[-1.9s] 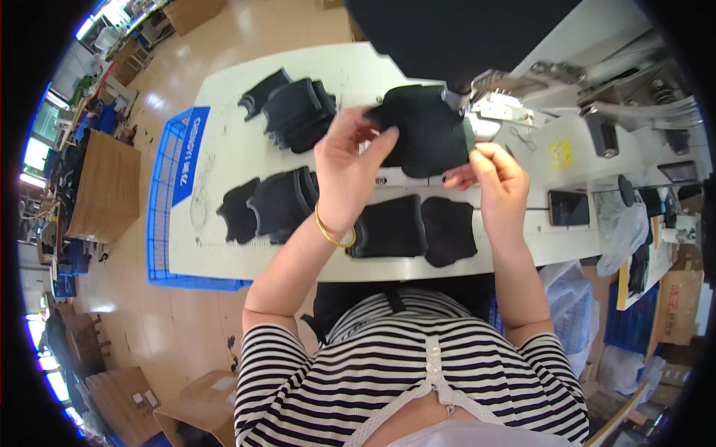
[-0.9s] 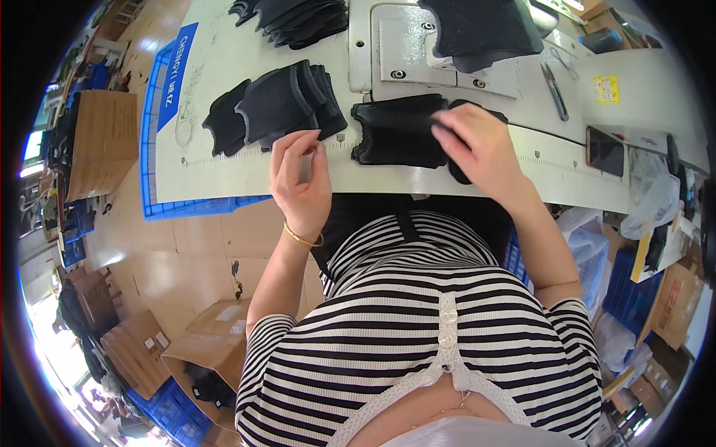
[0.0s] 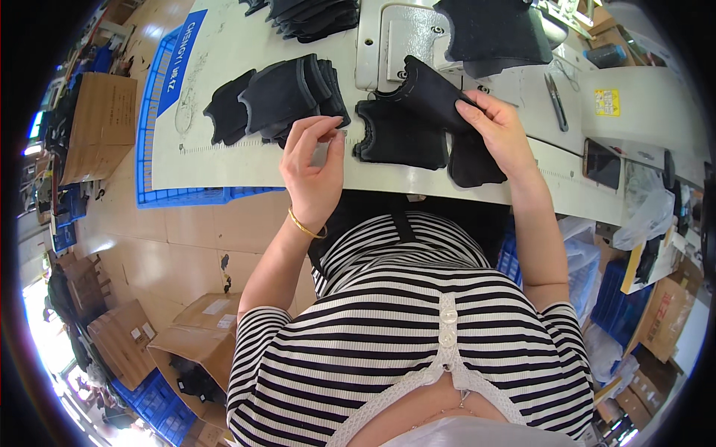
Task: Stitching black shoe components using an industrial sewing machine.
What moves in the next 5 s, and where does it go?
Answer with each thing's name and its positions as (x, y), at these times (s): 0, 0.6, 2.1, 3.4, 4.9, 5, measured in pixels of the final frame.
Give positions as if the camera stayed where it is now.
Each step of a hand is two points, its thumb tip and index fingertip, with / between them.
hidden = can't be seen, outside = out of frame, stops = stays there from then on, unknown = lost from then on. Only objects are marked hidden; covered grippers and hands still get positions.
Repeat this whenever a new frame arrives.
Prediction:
black layered shoe panel: (493, 32) (493, 32) (493, 18) (495, 8) outside outside
black notched fabric shoe piece: (427, 95) (437, 137) stops
left hand: (337, 134)/(338, 120) (409, 93)/(414, 55) (478, 79)/(523, 55) (472, 49)/(512, 30) (475, 11)/outside (476, 11)/outside
right hand: (459, 105)/(449, 102) (513, 90)/(513, 73) (534, 65)/(511, 71) (528, 48)/(508, 56) (508, 73)/(490, 82) (504, 86)/(488, 92)

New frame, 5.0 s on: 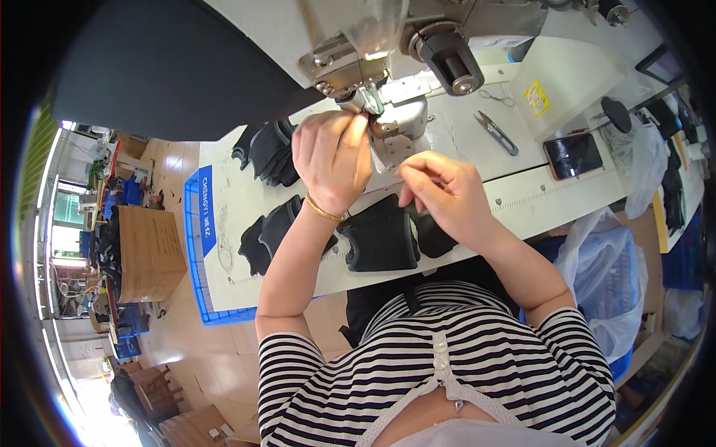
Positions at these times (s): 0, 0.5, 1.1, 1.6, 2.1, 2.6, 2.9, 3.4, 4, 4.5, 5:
black layered shoe panel: (347, 108) (313, 124) (287, 226) (287, 226) (287, 226) (287, 226) (287, 226) (287, 226) (287, 226) hidden hidden
black notched fabric shoe piece: (379, 236) (379, 236) (379, 236) (389, 235) (397, 231) (430, 247) (465, 238) (421, 234) (412, 232) (368, 197) (365, 166)
black rounded leather lining piece: (433, 235) (433, 235) (425, 225) (434, 213) (443, 212) (454, 204) (437, 207) (418, 223) (414, 222) (384, 238) (375, 211)
left hand: (361, 129)/(361, 113) (297, 149)/(300, 118) (391, 225)/(387, 207) (393, 223)/(389, 209) (396, 219)/(395, 208) (367, 216)/(368, 213) (392, 207)/(387, 200) (392, 202)/(388, 198) (399, 199)/(396, 190) (361, 152)/(361, 142) (357, 117)/(360, 109)
right hand: (407, 176)/(402, 185) (452, 214)/(461, 183) (455, 199)/(455, 186) (467, 183)/(470, 173) (474, 184)/(476, 176) (425, 195)/(433, 184) (417, 203)/(419, 190) (418, 202)/(416, 192) (421, 202)/(419, 191) (409, 186)/(407, 186) (401, 147)/(398, 155)

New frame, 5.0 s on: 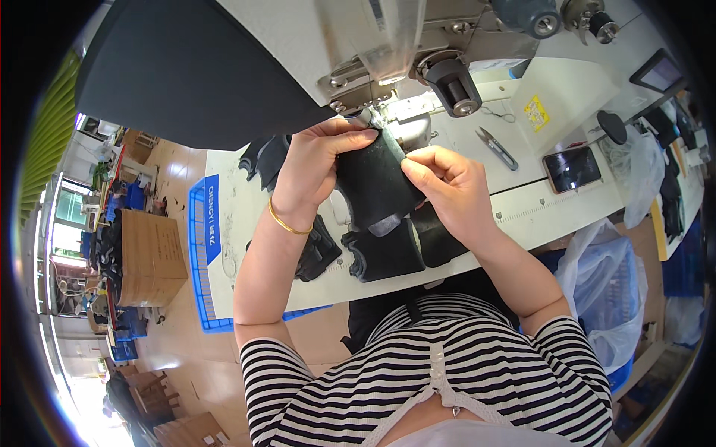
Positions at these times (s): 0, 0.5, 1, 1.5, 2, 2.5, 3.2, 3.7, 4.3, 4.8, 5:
black notched fabric shoe piece: (376, 181) (377, 179) (375, 173) (373, 173) (366, 164) (376, 153) (377, 144) (374, 145) (374, 138) (361, 127) (361, 124)
black rounded leather lining piece: (384, 223) (383, 223) (381, 218) (380, 215) (370, 201) (381, 177) hidden hidden hidden hidden hidden
left hand: (366, 134)/(368, 127) (367, 136)/(368, 128) (364, 133)/(362, 128) (365, 134)/(363, 127) (349, 121)/(351, 109) (377, 177)/(357, 133) (381, 170)/(392, 162) (387, 188)/(395, 162) (374, 173)/(382, 152) (361, 142)/(375, 133) (364, 143)/(370, 130)
right hand: (407, 164)/(404, 172) (408, 166)/(404, 173) (409, 177)/(401, 182) (411, 187)/(405, 192) (405, 168)/(399, 173) (397, 162)/(389, 158) (408, 169)/(403, 177) (408, 168)/(407, 181) (399, 156)/(394, 171) (402, 165)/(395, 175) (401, 168)/(396, 178)

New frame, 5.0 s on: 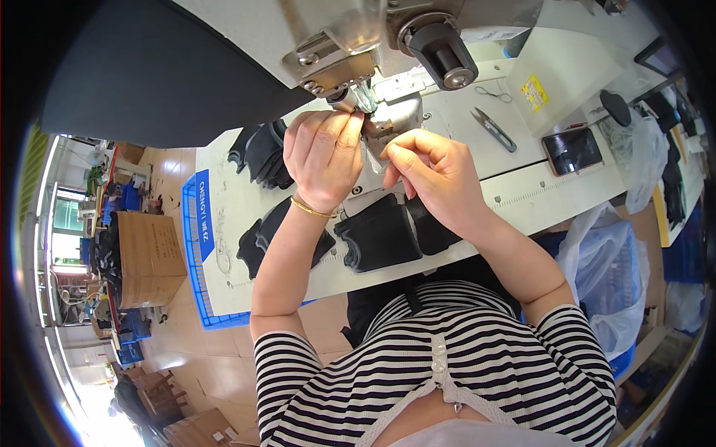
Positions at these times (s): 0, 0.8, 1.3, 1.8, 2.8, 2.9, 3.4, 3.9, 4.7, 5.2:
black notched fabric shoe piece: (345, 107) (342, 110) (352, 127) (287, 221) (287, 221) (287, 221) (287, 221) hidden hidden hidden
black notched fabric shoe piece: (379, 235) (379, 235) (379, 235) (379, 235) (391, 232) (392, 231) (397, 228) (379, 201) (363, 169) (361, 165)
black rounded leather lining piece: (433, 228) (433, 228) (433, 228) (421, 223) (393, 230) (399, 229) hidden hidden (375, 211) (378, 206)
left hand: (352, 128)/(357, 113) (350, 121)/(354, 113) (344, 124)/(339, 104) (329, 240)/(327, 215) (381, 211)/(379, 205) (382, 211)/(379, 206) (392, 203)/(389, 191) (371, 169)/(368, 161) (353, 121)/(353, 112) (349, 116)/(348, 111)
right hand: (392, 152)/(387, 163) (407, 157)/(403, 167) (449, 208)/(457, 185) (455, 200)/(463, 191) (420, 208)/(415, 196) (419, 210)/(414, 199) (416, 207)/(416, 197) (417, 200)/(416, 191) (402, 152)/(398, 158) (399, 149)/(394, 155)

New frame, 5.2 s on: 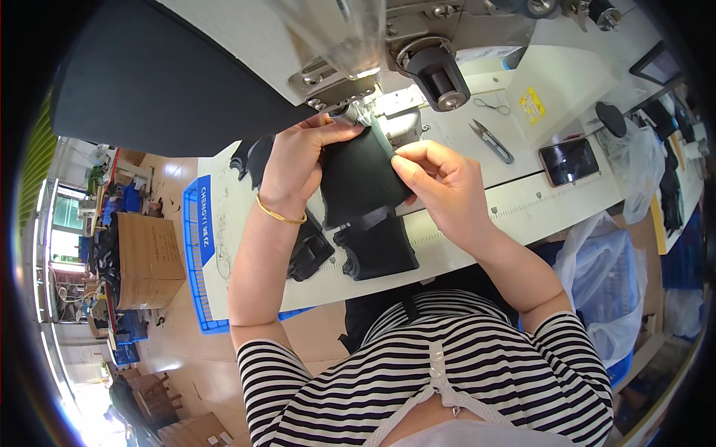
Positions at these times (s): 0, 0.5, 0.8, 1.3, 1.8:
black notched fabric shoe piece: (360, 177) (357, 174) (359, 173) (355, 168) (348, 154)
black rounded leather lining piece: (375, 217) (372, 215) (372, 217) (366, 207) (356, 184)
left hand: (350, 128)/(349, 123) (352, 127)/(349, 123) (354, 127)/(350, 122) (345, 119)/(347, 107) (336, 111)/(327, 83)
right hand: (397, 161)/(393, 167) (401, 177)/(394, 184) (402, 178)/(396, 184) (397, 168)/(390, 176) (385, 152)/(377, 156)

